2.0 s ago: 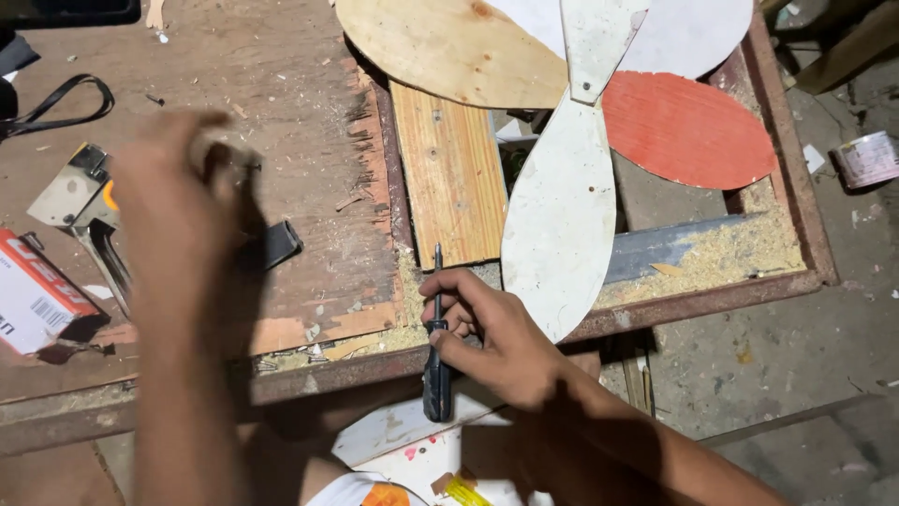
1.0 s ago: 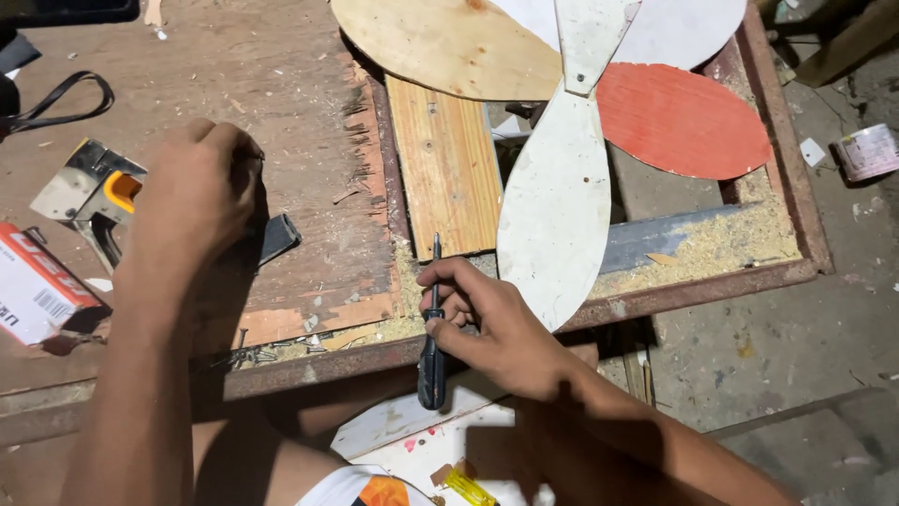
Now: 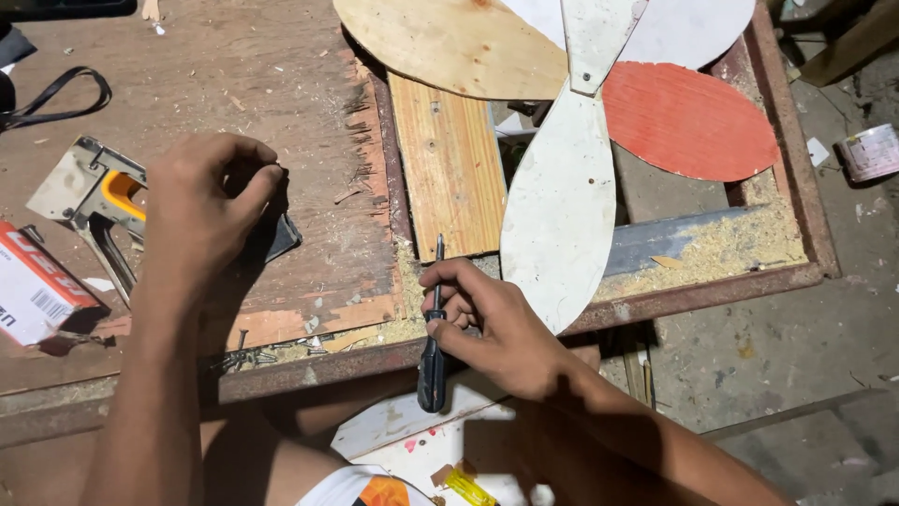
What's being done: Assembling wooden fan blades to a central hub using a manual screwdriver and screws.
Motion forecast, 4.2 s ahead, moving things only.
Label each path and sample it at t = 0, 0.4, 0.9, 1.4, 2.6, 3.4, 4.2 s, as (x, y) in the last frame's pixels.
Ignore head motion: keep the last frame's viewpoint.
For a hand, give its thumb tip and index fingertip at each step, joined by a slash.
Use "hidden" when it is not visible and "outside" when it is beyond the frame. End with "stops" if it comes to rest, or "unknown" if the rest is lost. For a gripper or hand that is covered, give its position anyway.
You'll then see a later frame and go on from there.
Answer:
black-handled screwdriver: (435, 332) (436, 332) (462, 325) (469, 306) (555, 240) (519, 230) (496, 220)
small metal screw: hidden (280, 164) (421, 233) (445, 236) (461, 239) (458, 244) hidden
left hand: (276, 173)/(267, 163) (275, 166)/(272, 159) (413, 238)/(424, 230) (439, 239)/(444, 233) (457, 244)/(453, 212) (460, 248)/(455, 212) (464, 252)/(467, 236)
right hand: (434, 326)/(420, 287) (433, 327)/(422, 289) (461, 305)/(463, 290) (461, 322)/(458, 279) (554, 254)/(576, 221) (518, 237)/(522, 203) (588, 240)/(546, 227)

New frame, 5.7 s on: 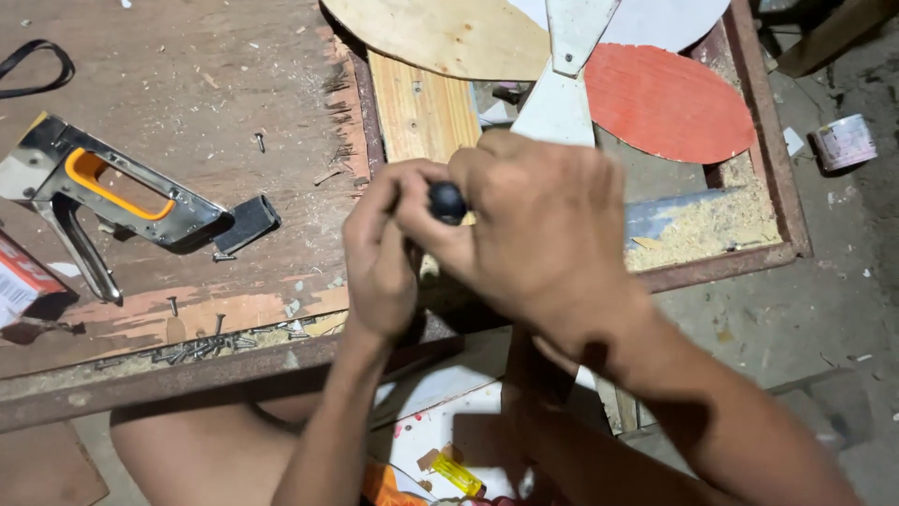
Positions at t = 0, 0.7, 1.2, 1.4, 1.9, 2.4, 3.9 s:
black-handled screwdriver: (447, 201) (468, 154) (494, 169) (503, 161) (481, 173) stops
left hand: (415, 202)/(442, 185) (498, 219)/(466, 195) (500, 214)/(501, 155) (483, 207)/(493, 182) (456, 170)/(491, 186) (467, 206)/(492, 214) (450, 169)/(445, 224)
right hand: (403, 182)/(463, 205) (522, 143)/(480, 102) (467, 104)/(594, 173) (447, 151)/(570, 184) (476, 168)/(531, 149) (489, 192)/(480, 147) (467, 178)/(558, 179)

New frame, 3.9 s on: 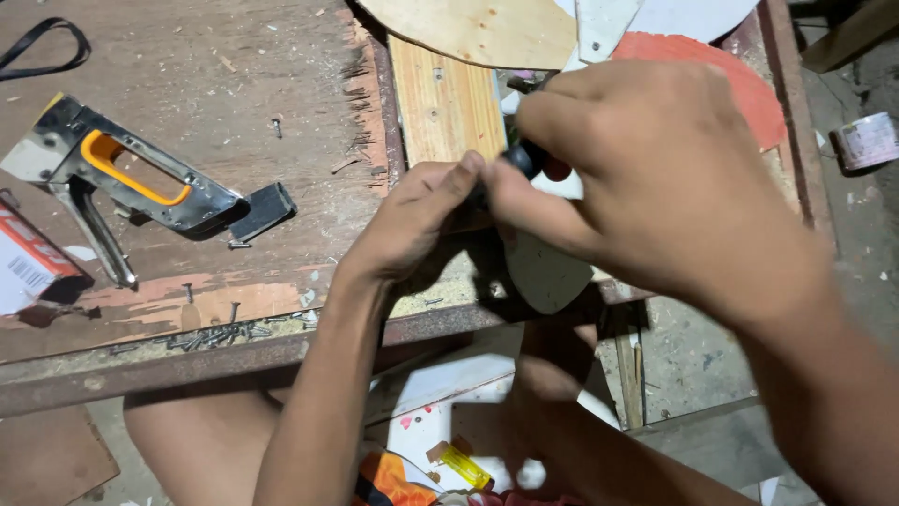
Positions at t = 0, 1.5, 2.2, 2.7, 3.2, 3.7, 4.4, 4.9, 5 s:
black-handled screwdriver: (514, 164) hidden hidden (510, 167) (500, 181) (497, 190) (521, 176) (517, 178) (527, 176)
left hand: (475, 158)/(466, 214) (486, 187)/(489, 231) (476, 215)/(498, 208) (479, 202)/(512, 212) (478, 192)/(516, 204) (479, 197)/(513, 197) (492, 218)/(529, 191) (487, 213)/(515, 212) (487, 221)/(506, 218)
right hand: (495, 168)/(591, 170) (485, 200)/(588, 195) (476, 161)/(578, 198) (489, 187)/(567, 156) (574, 187)/(589, 167) (577, 192)/(593, 176) (519, 165)/(608, 156) (498, 196)/(586, 173) (513, 170)/(603, 208)

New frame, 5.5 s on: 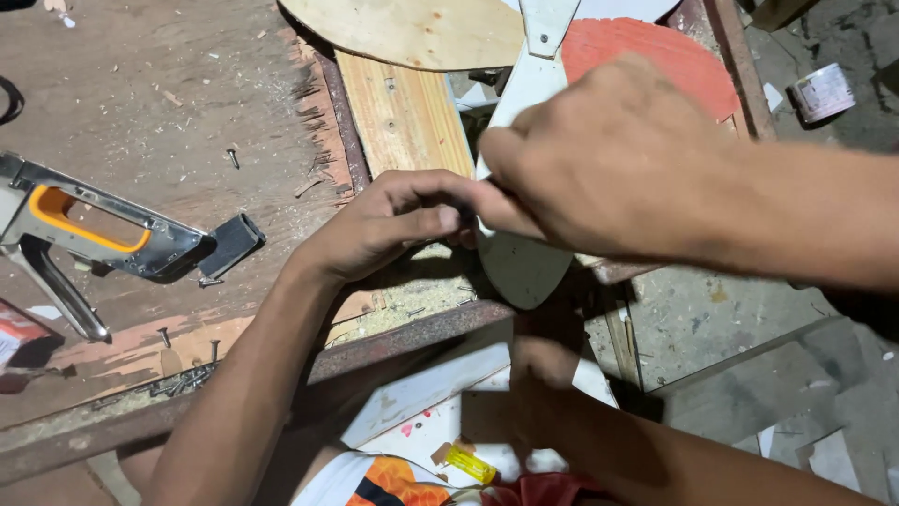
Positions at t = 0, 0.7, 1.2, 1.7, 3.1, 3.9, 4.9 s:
black-handled screwdriver: (475, 201) (474, 187) (487, 171) (477, 186) (459, 163) (454, 175) (465, 180)
left hand: (457, 224)/(495, 208) (444, 215)/(466, 203) (449, 211)/(470, 205) (450, 209)/(491, 188) (451, 200)/(472, 192) (442, 205)/(466, 197) (459, 204)/(459, 185)
right hand: (458, 200)/(550, 168) (458, 205)/(525, 181) (452, 172)/(585, 183) (471, 185)/(565, 166) (500, 157)/(499, 124) (502, 142)/(512, 142) (538, 143)/(483, 136)

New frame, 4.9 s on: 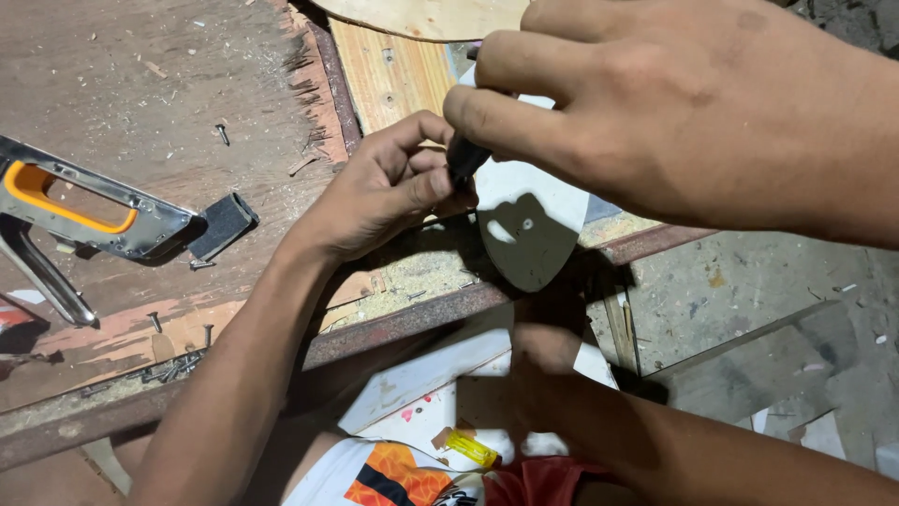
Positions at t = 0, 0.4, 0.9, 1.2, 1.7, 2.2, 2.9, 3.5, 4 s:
black-handled screwdriver: (465, 156) (472, 180) (487, 161) (500, 154) (453, 164) (483, 148) (479, 155) (478, 165) (478, 173)
left hand: (458, 182)/(458, 163) (471, 200)/(463, 171) (461, 173)/(482, 176) (464, 185)/(489, 174) (431, 176)/(425, 200) (452, 183)/(477, 185) (447, 193)/(480, 173) (430, 187)/(456, 161) (447, 203)/(473, 171)
right hand: (544, 115)/(484, 106) (519, 134)/(507, 132) (477, 185)/(569, 140) (476, 174)/(583, 154) (500, 177)/(455, 186) (471, 166)/(575, 142) (554, 176)/(470, 180) (468, 213)/(502, 203) (471, 179)/(547, 164)

